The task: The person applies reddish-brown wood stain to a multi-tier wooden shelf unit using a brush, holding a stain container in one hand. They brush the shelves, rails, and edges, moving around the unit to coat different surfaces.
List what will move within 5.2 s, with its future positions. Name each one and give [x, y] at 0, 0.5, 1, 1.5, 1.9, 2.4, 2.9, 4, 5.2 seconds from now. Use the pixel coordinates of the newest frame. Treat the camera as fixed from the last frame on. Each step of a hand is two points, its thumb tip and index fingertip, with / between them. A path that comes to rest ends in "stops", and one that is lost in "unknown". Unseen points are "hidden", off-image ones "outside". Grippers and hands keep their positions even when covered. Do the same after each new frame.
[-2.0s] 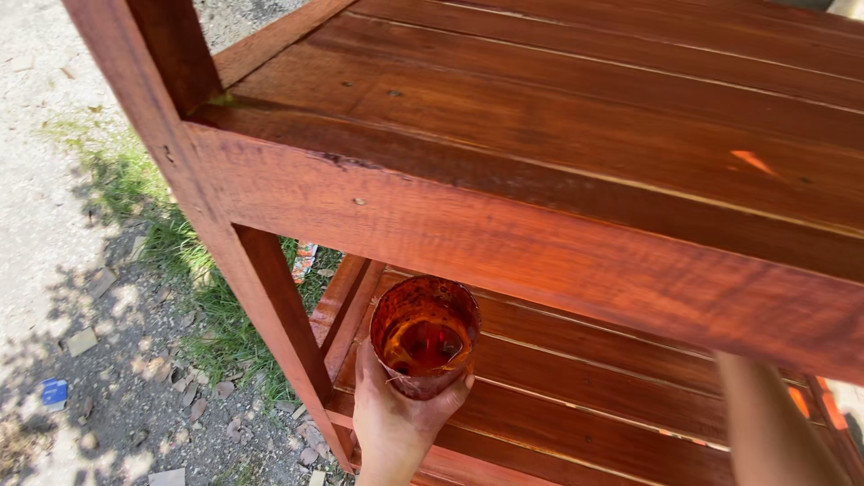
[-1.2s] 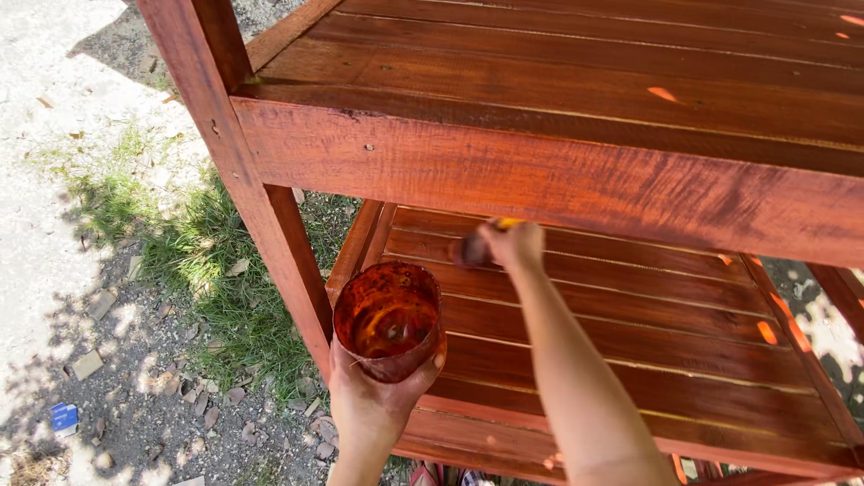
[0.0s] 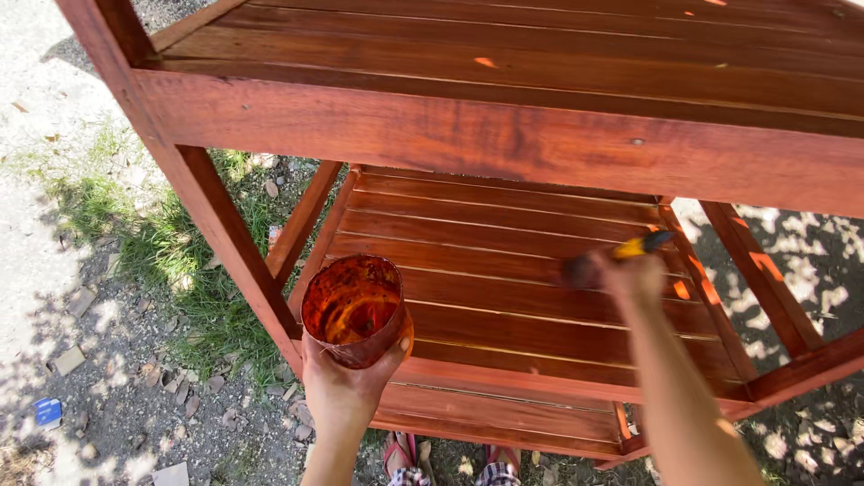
cut plastic bottle stain cup: [354, 312] [341, 348] [341, 379] [451, 402] [450, 426] outside outside outside outside
paintbrush with yellow and black handle: [610, 258] [487, 276] [525, 317] [574, 355] [619, 363] outside outside outside outside
left hand: [403, 340]/[335, 304] [398, 375]/[319, 336] [411, 401]/[322, 375] [521, 437]/[419, 384] [521, 466]/[410, 412] outside outside outside outside
right hand: [590, 252]/[610, 278] [472, 285]/[496, 299] [512, 314]/[521, 312] [576, 365]/[588, 353] [610, 353]/[625, 363] outside/[788, 480] outside outside outside

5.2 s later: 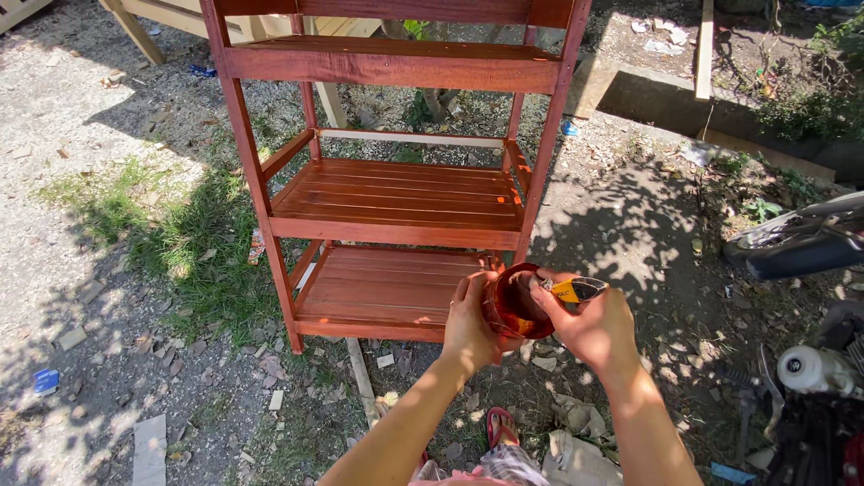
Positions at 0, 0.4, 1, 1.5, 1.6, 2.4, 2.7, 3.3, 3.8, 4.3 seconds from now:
cut plastic bottle stain cup: [520, 302] [490, 311] [426, 278] [390, 247] [377, 259] [343, 326] [355, 322] [361, 320] [316, 330] [277, 337]
paintbrush with yellow and black handle: [553, 290] [533, 306] [475, 267] [476, 238] [468, 257] [401, 309] [465, 318] [471, 322] [384, 315] [316, 302]
left hand: [517, 344]/[496, 278] [495, 351]/[470, 285] [436, 311]/[410, 261] [406, 268]/[369, 245] [395, 276]/[360, 252] [357, 337]/[328, 315] [369, 334]/[340, 311] [377, 335]/[352, 310] [331, 343]/[305, 323] [295, 346]/[266, 331]
right hand: [537, 292]/[558, 297] [519, 307]/[519, 290] [470, 270]/[468, 252] [492, 232]/[480, 229] [478, 248]/[467, 249] [397, 306]/[403, 302] [460, 315]/[468, 312] [468, 325]/[468, 313] [377, 319]/[381, 308] [310, 301]/[314, 297]

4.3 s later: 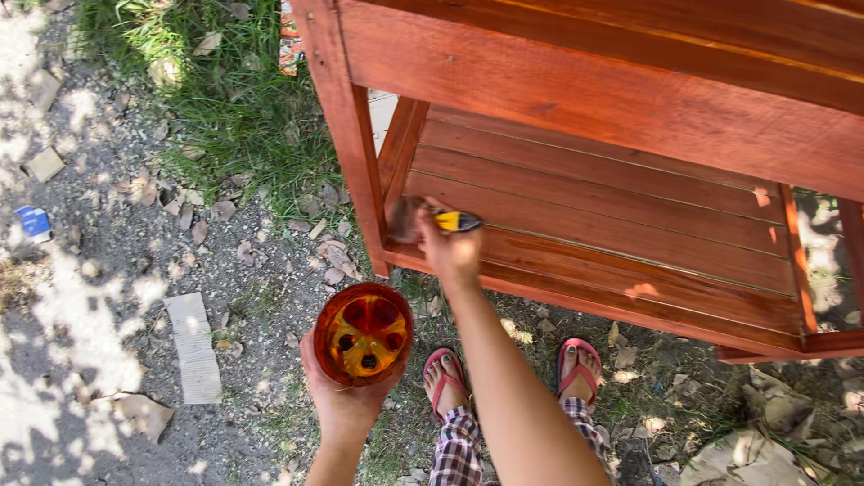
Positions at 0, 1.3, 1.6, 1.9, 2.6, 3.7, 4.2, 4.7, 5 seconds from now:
cut plastic bottle stain cup: [363, 335] [395, 328] [393, 325] [402, 322] [484, 309] [562, 277] [566, 292] [614, 299] [615, 304]
paintbrush with yellow and black handle: [429, 220] [452, 222] [469, 205] [441, 211] [603, 271] [714, 307] [601, 282] [724, 329] [785, 327]
left hand: [405, 359]/[339, 318] [434, 354]/[367, 311] [426, 353]/[362, 309] [437, 349]/[374, 303] [520, 339]/[462, 291] [594, 308]/[541, 260] [606, 325]/[547, 281] [648, 338]/[595, 285] [648, 342]/[596, 288]
right hand: [419, 219]/[424, 205] [437, 219]/[445, 201] [457, 201]/[464, 193] [431, 208]/[438, 192] [590, 268]/[593, 253] [699, 310]/[698, 287] [602, 288]/[599, 270] [709, 340]/[706, 311] [754, 331]/[766, 301]

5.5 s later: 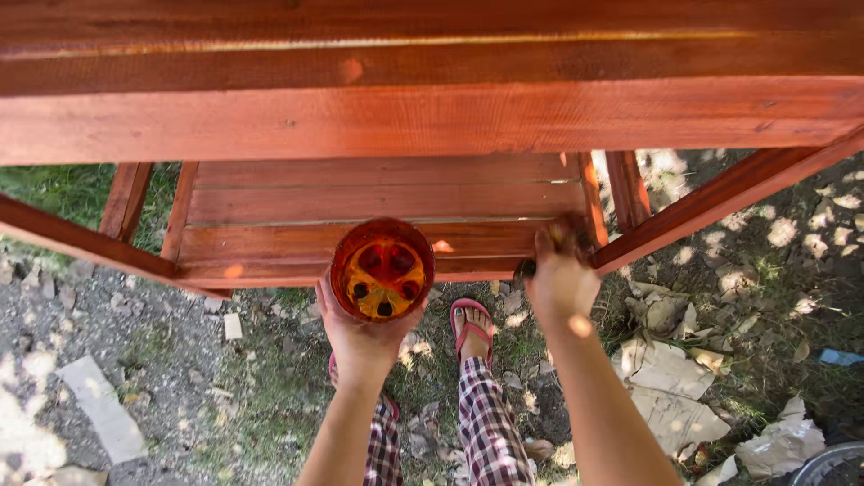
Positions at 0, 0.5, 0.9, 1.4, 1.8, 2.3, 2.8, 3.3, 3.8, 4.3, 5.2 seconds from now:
cut plastic bottle stain cup: [382, 271] [405, 284] [386, 284] [356, 270] [297, 287] [146, 340] [146, 350] [308, 305] [410, 282] [420, 282] [198, 253]
paintbrush with yellow and black handle: [551, 248] [559, 216] [570, 240] [575, 259] [497, 251] [290, 245] [286, 246] [572, 239] [558, 287] [445, 286] [328, 185]
left hand: [424, 298]/[359, 258] [440, 308]/[376, 262] [425, 316]/[360, 274] [405, 295]/[332, 255] [351, 309]/[272, 277] [209, 347]/[121, 332] [201, 353]/[116, 346] [347, 330]/[258, 293] [445, 308]/[359, 252] [417, 302]/[370, 254] [236, 277]/[147, 259]
right hand: [544, 269]/[546, 233] [541, 238]/[545, 211] [556, 249]/[560, 229] [565, 252]/[573, 235] [488, 238]/[499, 225] [277, 239]/[286, 225] [267, 244]/[277, 223] [563, 232]/[570, 219] [555, 294]/[550, 246] [431, 298]/[427, 267] [324, 177]/[335, 170]

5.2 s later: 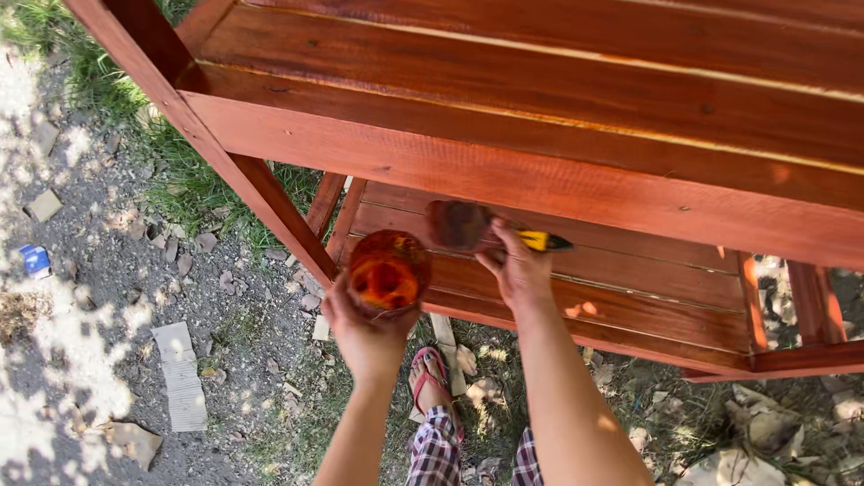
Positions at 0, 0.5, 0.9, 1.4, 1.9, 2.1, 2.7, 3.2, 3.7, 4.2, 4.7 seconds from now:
cut plastic bottle stain cup: [389, 274] [432, 297] [476, 289] [347, 307] [305, 324] [349, 318] [492, 308] [427, 286] [334, 289] [466, 287] [544, 288]
paintbrush with yellow and black handle: [497, 232] [699, 293] [696, 294] [429, 239] [387, 225] [490, 245] [767, 302] [510, 246] [401, 191] [685, 272] [660, 274]
left hand: [414, 304]/[349, 271] [460, 326]/[398, 287] [498, 322]/[443, 277] [380, 330]/[312, 298] [338, 345]/[267, 319] [374, 345]/[311, 307] [516, 342]/[457, 290] [460, 314]/[395, 275] [374, 309]/[302, 281] [496, 314]/[436, 275] [569, 318]/[512, 272]
right hand: [499, 225]/[504, 219] [693, 286]/[709, 276] [700, 278]/[705, 276] [420, 235]/[423, 223] [381, 218]/[387, 203] [481, 238]/[490, 229] [748, 293]/[763, 287] [506, 237]/[513, 239] [395, 178]/[410, 176] [705, 210]/[711, 216] [669, 270]/[683, 264]

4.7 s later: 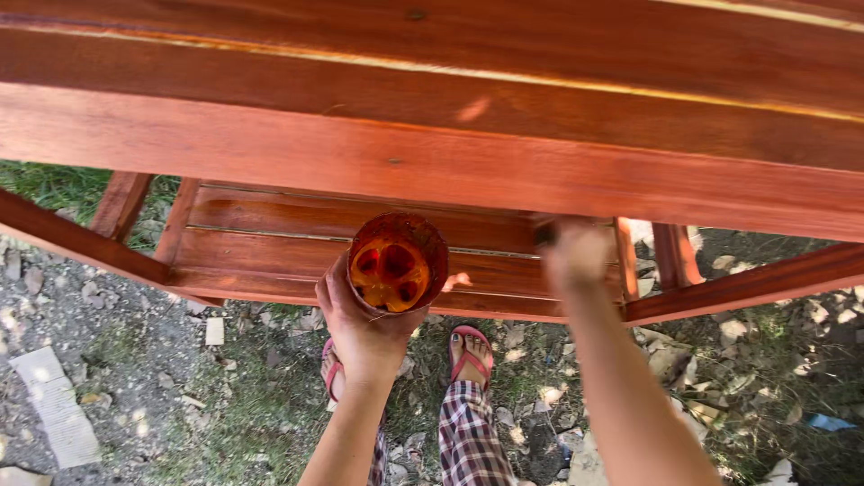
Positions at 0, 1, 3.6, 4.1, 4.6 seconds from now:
cut plastic bottle stain cup: [397, 265] [474, 267] [358, 264] [261, 265] [318, 263]
paintbrush with yellow and black handle: [545, 232] [554, 253] [556, 224] [550, 224] [545, 223]
left hand: [429, 293]/[355, 250] [508, 294]/[440, 253] [387, 295]/[307, 248] [312, 292]/[220, 260] [357, 288]/[279, 252]
right hand: [553, 227]/[565, 220] [551, 251]/[552, 242] [558, 206]/[569, 195] [446, 170]/[435, 161] [535, 212]/[567, 188]

